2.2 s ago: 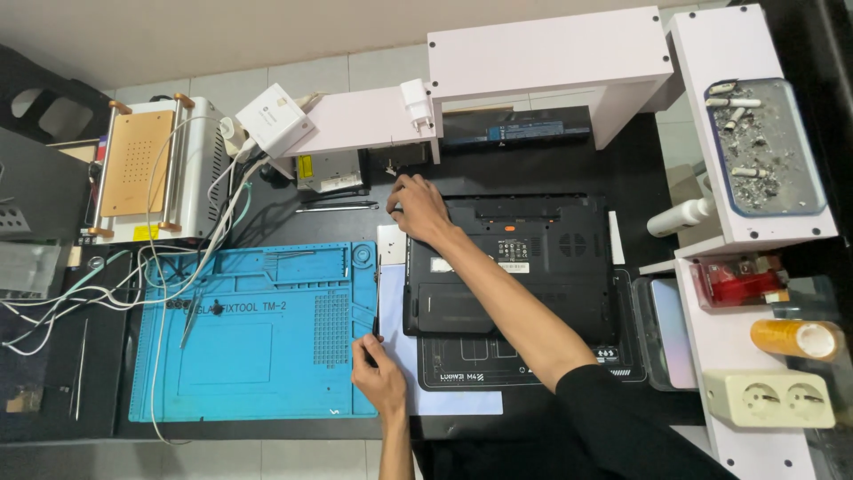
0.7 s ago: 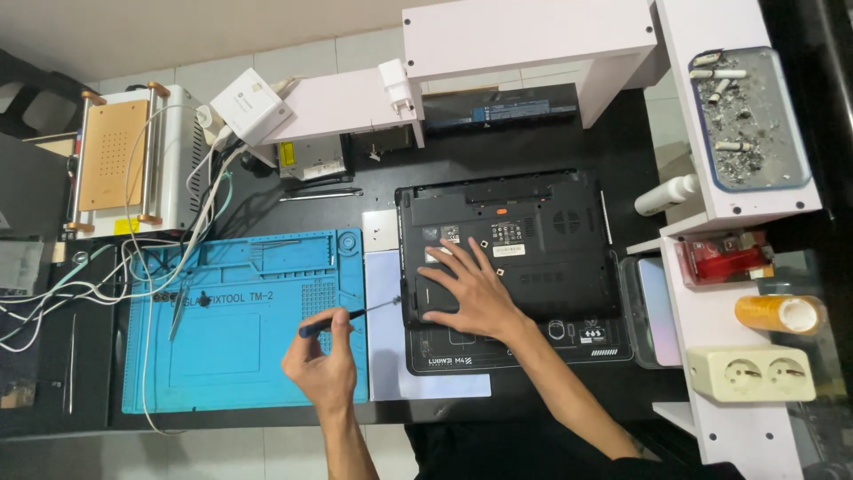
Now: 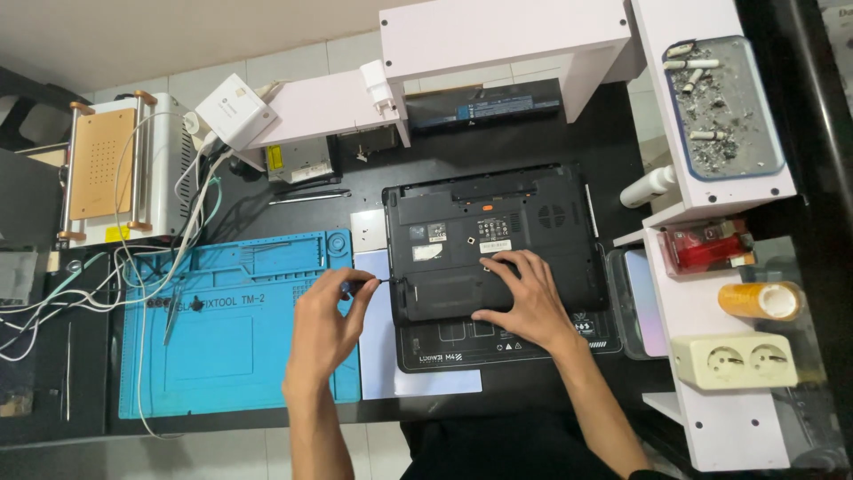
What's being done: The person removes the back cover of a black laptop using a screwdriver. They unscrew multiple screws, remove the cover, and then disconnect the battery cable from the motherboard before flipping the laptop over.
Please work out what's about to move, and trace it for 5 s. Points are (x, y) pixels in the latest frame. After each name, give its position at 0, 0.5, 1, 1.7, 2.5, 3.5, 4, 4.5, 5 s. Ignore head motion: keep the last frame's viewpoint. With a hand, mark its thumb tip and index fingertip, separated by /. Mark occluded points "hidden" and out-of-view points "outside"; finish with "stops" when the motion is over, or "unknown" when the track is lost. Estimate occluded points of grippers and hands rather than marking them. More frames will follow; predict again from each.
black-handled screwdriver: (365, 283) (399, 265) (401, 269) (403, 266) (400, 267) (399, 266) (395, 268) (379, 268) (384, 293)
left hand: (368, 278)/(361, 275) (397, 254)/(388, 248) (397, 250)/(382, 256) (388, 265)/(396, 248) (374, 268)/(383, 259) (371, 274)/(388, 249) (370, 279)/(388, 255) (378, 269)/(362, 266) (366, 299)/(360, 297)
right hand: (477, 320)/(485, 262) (487, 322)/(490, 248) (488, 325)/(485, 242) (485, 329)/(482, 240) (487, 332)/(480, 241) (487, 327)/(485, 231) (487, 326)/(480, 230) (489, 327)/(479, 231) (450, 286)/(445, 265)

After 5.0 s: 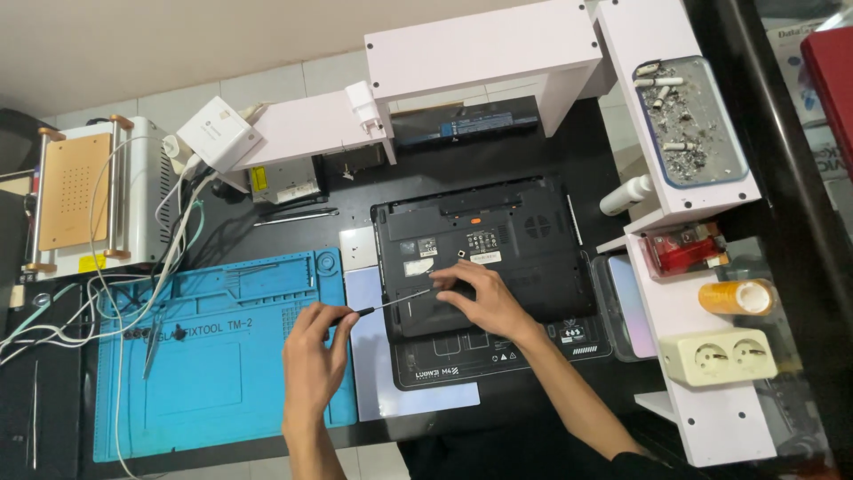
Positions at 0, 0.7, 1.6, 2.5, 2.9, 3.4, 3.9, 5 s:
left hand: (355, 315)/(349, 313) (364, 342)/(366, 341) (368, 338)/(372, 340) stops
right hand: (438, 297)/(432, 277) (362, 221)/(359, 218) (436, 229)/(430, 208) (484, 333)/(486, 242) (486, 333)/(486, 238) (484, 334)/(485, 233) (485, 336)/(480, 233) (485, 338)/(478, 236)

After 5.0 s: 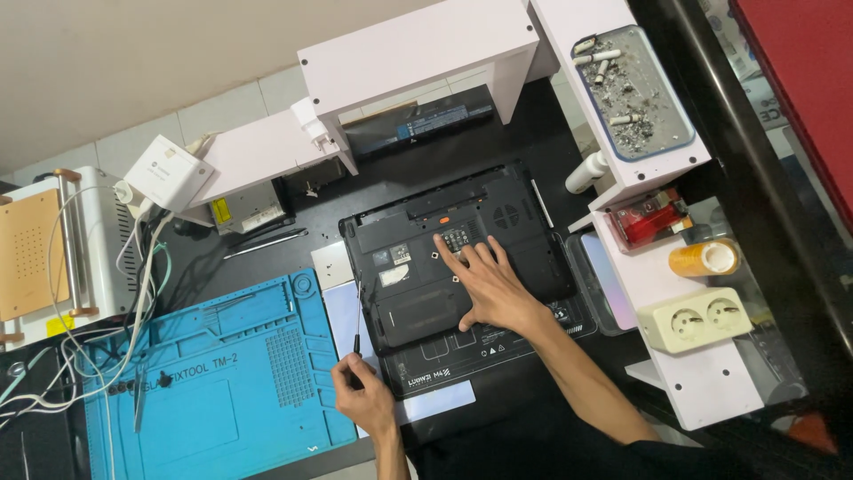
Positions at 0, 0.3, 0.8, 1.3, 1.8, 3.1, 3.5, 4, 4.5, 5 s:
black-handled screwdriver: (357, 337) (356, 337) (355, 340) (356, 336) (357, 335) (356, 338) (356, 337) (353, 338) (339, 355) (351, 352)
left hand: (353, 355)/(358, 359) (352, 356)/(357, 358) (351, 356)/(356, 360) (353, 355)/(357, 359) (354, 354)/(358, 358) (353, 356)/(356, 358) (352, 356)/(357, 357) (350, 356)/(354, 360) (344, 378)/(337, 383) (354, 357)/(338, 355)

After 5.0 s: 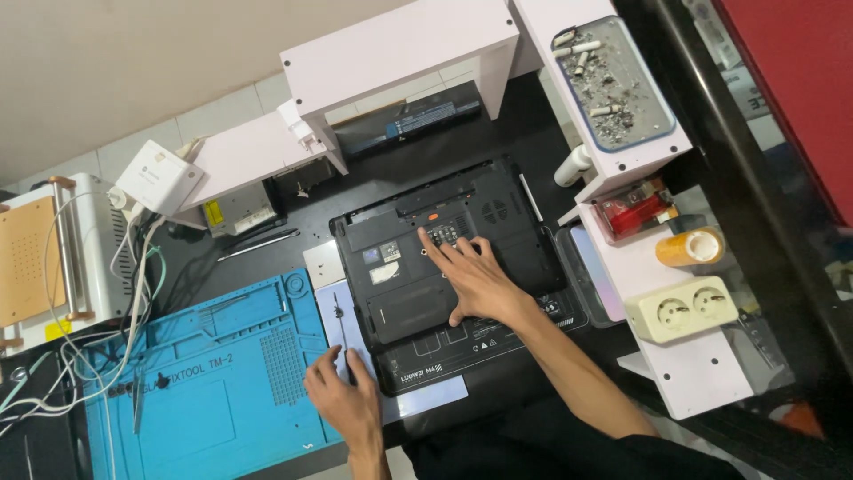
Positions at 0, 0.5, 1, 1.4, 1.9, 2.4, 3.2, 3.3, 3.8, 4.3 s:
black-handled screwdriver: (345, 347) (350, 350) (350, 350) (350, 350) (350, 350) (334, 341) (488, 263) (494, 261) (521, 247) (535, 232)
left hand: (349, 352)/(334, 350) (451, 294)/(433, 269) (454, 291)/(436, 264) (451, 286)/(436, 265) (361, 351)/(338, 352) (334, 352)/(328, 356) (471, 270)/(469, 266) (472, 268)/(470, 263) (485, 264)/(494, 253) (516, 243)/(521, 239)
right hand: (457, 327)/(425, 228) (456, 311)/(426, 229) (454, 294)/(425, 229) (455, 311)/(426, 229) (457, 327)/(433, 229) (470, 310)/(467, 237) (498, 284)/(512, 246) (498, 284)/(512, 247) (499, 283)/(514, 245) (499, 283)/(521, 236)

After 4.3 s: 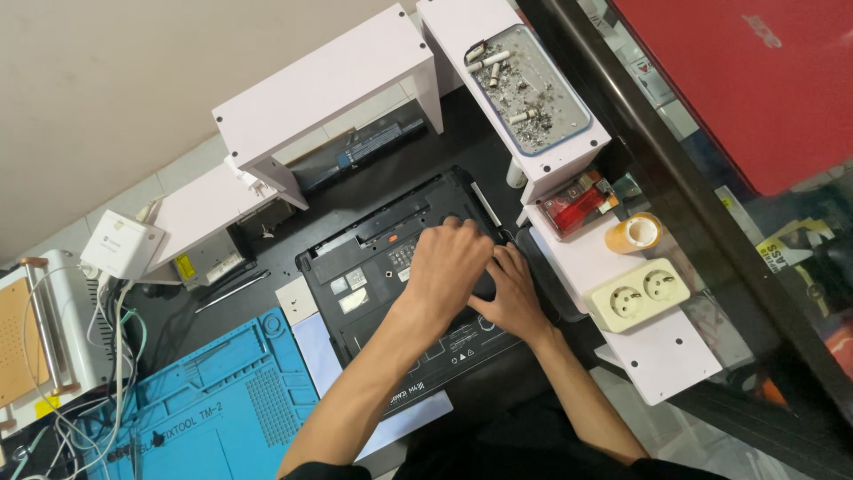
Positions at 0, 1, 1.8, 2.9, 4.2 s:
black-handled screwdriver: (467, 253) (464, 258) (460, 257) (381, 322) (293, 398)
left hand: (464, 262)/(467, 258) (460, 252)/(457, 247) (448, 274)/(454, 248) (371, 325)/(368, 328) (314, 405)/(318, 405)
right hand: (463, 300)/(477, 250) (464, 300)/(476, 252) (462, 299)/(474, 260) (463, 289)/(461, 283) (364, 258)/(356, 247)

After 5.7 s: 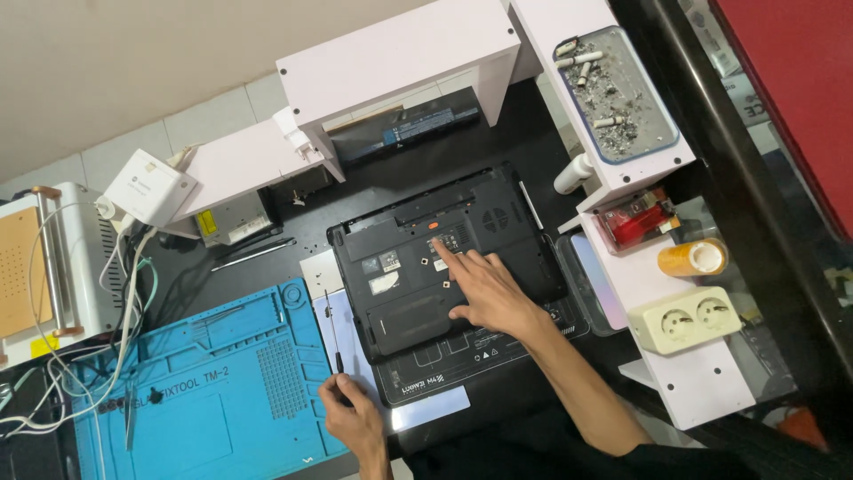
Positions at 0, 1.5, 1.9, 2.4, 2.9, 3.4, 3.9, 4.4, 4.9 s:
black-handled screwdriver: (337, 352) (334, 353) (337, 352) (335, 370) (339, 365) (339, 365) hidden hidden hidden
black laptop back cover panel: (464, 311) (464, 311) (464, 303) (475, 336) (480, 316) (470, 320) (418, 272) (407, 167) (410, 141)
left hand: (343, 376)/(343, 378) (340, 378)/(341, 382) (342, 375)/(341, 377) (340, 395)/(333, 400) (344, 389)/(322, 393) (387, 350)/(392, 339) (338, 318)/(329, 310) (337, 200)/(328, 194) (335, 168)/(341, 170)
right hand: (452, 319)/(438, 237) (459, 331)/(422, 251) (464, 333)/(424, 265) (483, 357)/(479, 347) (500, 342)/(501, 340) (485, 340)/(482, 337) (520, 285)/(518, 266) (510, 289)/(504, 272) (508, 289)/(502, 270)

